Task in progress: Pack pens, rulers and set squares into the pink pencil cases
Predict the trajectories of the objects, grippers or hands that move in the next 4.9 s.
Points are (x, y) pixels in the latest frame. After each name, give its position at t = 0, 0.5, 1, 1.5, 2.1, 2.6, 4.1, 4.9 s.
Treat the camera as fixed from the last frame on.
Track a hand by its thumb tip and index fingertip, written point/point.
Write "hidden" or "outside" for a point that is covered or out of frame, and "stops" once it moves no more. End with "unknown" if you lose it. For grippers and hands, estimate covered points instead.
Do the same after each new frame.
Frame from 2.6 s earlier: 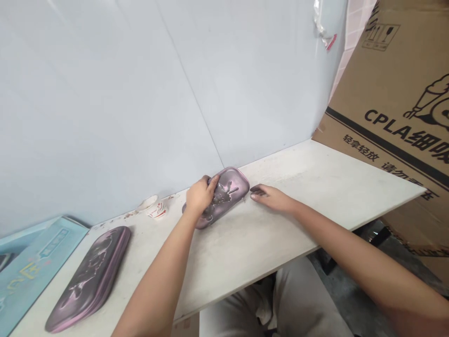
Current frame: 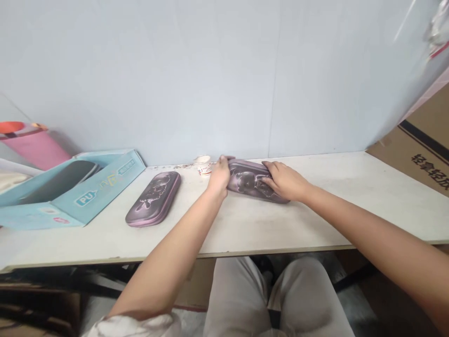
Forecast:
pink embossed pencil case: (254, 181) (309, 168) (309, 164) (230, 191) (208, 183) stops
pink embossed pencil case: (154, 198) (154, 198) (154, 198) (154, 198) (156, 203) (143, 216) (296, 173) (320, 158)
left hand: (224, 156)/(237, 160) (316, 113)/(314, 124) (299, 165)/(288, 152) (228, 188)/(224, 183) (164, 184)/(153, 186) (157, 197)/(168, 202) (301, 158)/(281, 162) (337, 149)/(324, 140)
right hand: (263, 178)/(262, 163) (324, 143)/(326, 132) (314, 166)/(325, 155) (233, 189)/(241, 186) (170, 202)/(175, 199) (178, 173)/(174, 175) (304, 169)/(299, 166) (345, 157)/(340, 141)

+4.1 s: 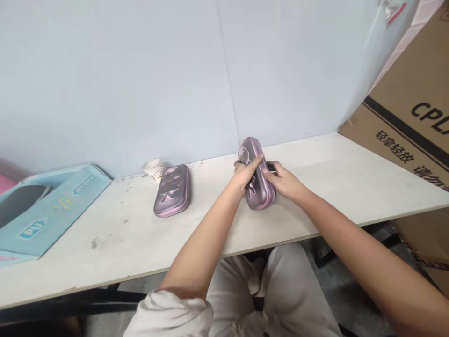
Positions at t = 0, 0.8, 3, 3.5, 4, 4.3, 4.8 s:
pink embossed pencil case: (256, 173) (279, 154) (269, 147) (238, 145) (258, 159) (270, 121) (312, 132)
left hand: (263, 155)/(248, 159) (297, 142)/(287, 132) (245, 136)/(262, 139) (221, 149)/(234, 141) (250, 139)/(246, 128) (246, 112)/(250, 108) (294, 122)/(289, 106)
right hand: (264, 168)/(263, 163) (302, 151)/(299, 133) (296, 137)/(283, 139) (251, 169)/(255, 180) (371, 97)/(378, 110) (289, 171)/(286, 173) (337, 135)/(347, 145)

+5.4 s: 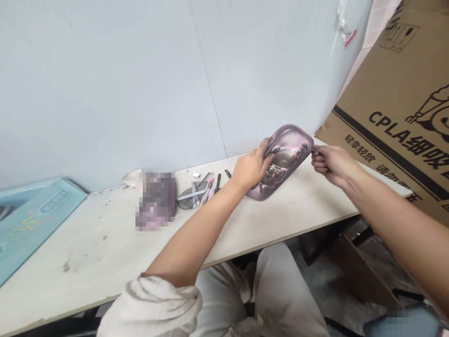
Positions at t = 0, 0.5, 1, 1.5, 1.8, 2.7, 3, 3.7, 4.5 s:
pink embossed pencil case: (279, 162) (277, 164) (284, 171) (272, 176) (239, 173) (234, 172) stops
thick pink highlighter: (208, 193) (208, 193) (208, 193) hidden hidden (206, 171) (216, 173) (219, 177) (219, 177)
slim pink pen: (206, 193) (206, 193) (206, 193) (206, 193) (206, 193) (206, 193) (206, 193) (208, 184) (220, 185)
left hand: (275, 152)/(268, 137) (266, 156)/(261, 146) (281, 158)/(272, 149) (221, 192)/(210, 188) (217, 194)/(213, 196) (198, 157)/(206, 162) (208, 159)/(214, 166) (208, 180)/(213, 175) (215, 189)/(211, 199)
right hand: (309, 149)/(319, 154) (297, 173)/(304, 181) (287, 149)/(288, 140) (272, 168)/(275, 162) (239, 163)/(241, 159) (228, 206)/(238, 207) (226, 205)/(232, 208) (219, 191)/(220, 188) (229, 179)/(231, 182)

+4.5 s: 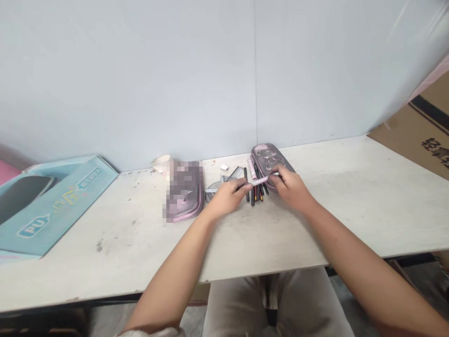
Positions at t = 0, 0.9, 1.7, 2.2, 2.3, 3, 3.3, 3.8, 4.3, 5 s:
pink embossed pencil case: (185, 190) (185, 190) (185, 190) (185, 190) (185, 190) (185, 190) (185, 190) (185, 190) (188, 193) (253, 190)
slim pink pen: (258, 182) (257, 181) (261, 181) (271, 173) (271, 172) (258, 180) (256, 180) (223, 184) stops
left hand: (253, 185)/(245, 195) (247, 186)/(248, 188) (249, 187)/(248, 194) (235, 183)/(236, 179) (235, 181)/(236, 177) (247, 186)/(247, 185) (242, 185)/(244, 184) (241, 172)/(236, 165) (190, 181)/(185, 189) (264, 184)/(257, 170)
right hand: (271, 176)/(270, 179) (271, 178)/(270, 170) (275, 176)/(274, 178) (283, 173)/(276, 170) (281, 174)/(274, 171) (274, 174)/(277, 186) (270, 179)/(271, 181) (272, 180)/(275, 178) (255, 181)/(255, 173) (295, 160)/(294, 163)

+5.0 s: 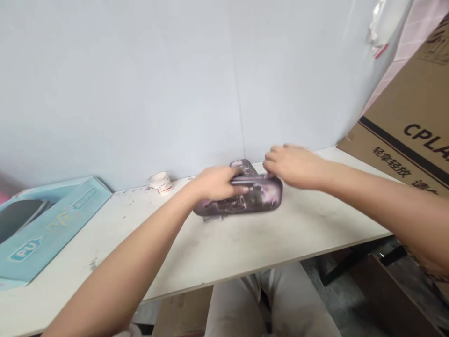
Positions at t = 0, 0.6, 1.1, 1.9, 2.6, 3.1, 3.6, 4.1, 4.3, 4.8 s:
pink embossed pencil case: (240, 195) (307, 104) (309, 168) (320, 184) (283, 155) (321, 141) (312, 150) (292, 150) (302, 151) (351, 182)
left hand: (249, 189)/(244, 179) (285, 104)/(286, 114) (298, 154)/(292, 164) (359, 218)/(344, 184) (285, 156)/(282, 147) (281, 176)/(277, 163) (297, 143)/(307, 147) (272, 150)/(283, 151) (290, 139)/(285, 139) (343, 168)/(333, 168)
right hand: (271, 169)/(271, 171) (315, 160)/(319, 166) (332, 170)/(321, 165) (354, 192)/(352, 178) (291, 157)/(285, 142) (331, 146)/(330, 125) (338, 146)/(329, 145) (299, 178)/(297, 189) (335, 182)/(329, 188) (381, 156)/(362, 160)

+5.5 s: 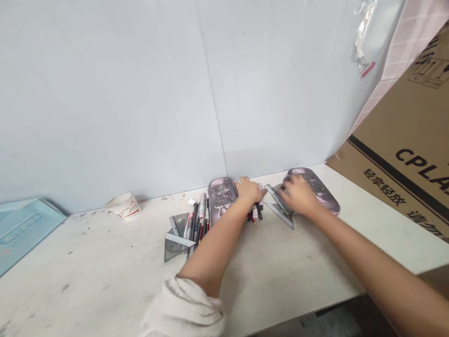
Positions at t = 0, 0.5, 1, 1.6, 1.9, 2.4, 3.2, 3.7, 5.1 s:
pink embossed pencil case: (222, 198) (222, 198) (222, 198) (217, 209) (216, 204) stops
thick pink highlighter: (261, 189) (260, 181) (269, 193) stops
slim pink pen: hidden hidden hidden hidden (251, 186) (294, 195) (287, 201) (279, 200) (285, 197)
black pen: hidden hidden hidden (250, 217) (278, 222) stops
left hand: (267, 188)/(258, 187) (254, 165)/(263, 175) (252, 176)/(252, 178) (233, 193)/(237, 186) (246, 189)/(245, 187) (281, 197)/(276, 209) (273, 203)/(269, 213) (266, 203)/(263, 212) (272, 199)/(269, 198)
right hand: (282, 191)/(285, 189) (267, 192)/(268, 200) (276, 228)/(285, 224) (236, 198)/(240, 196) (256, 184)/(259, 189) (305, 198)/(299, 192) (301, 196)/(298, 197) (288, 194)/(291, 199) (301, 198)/(299, 198)

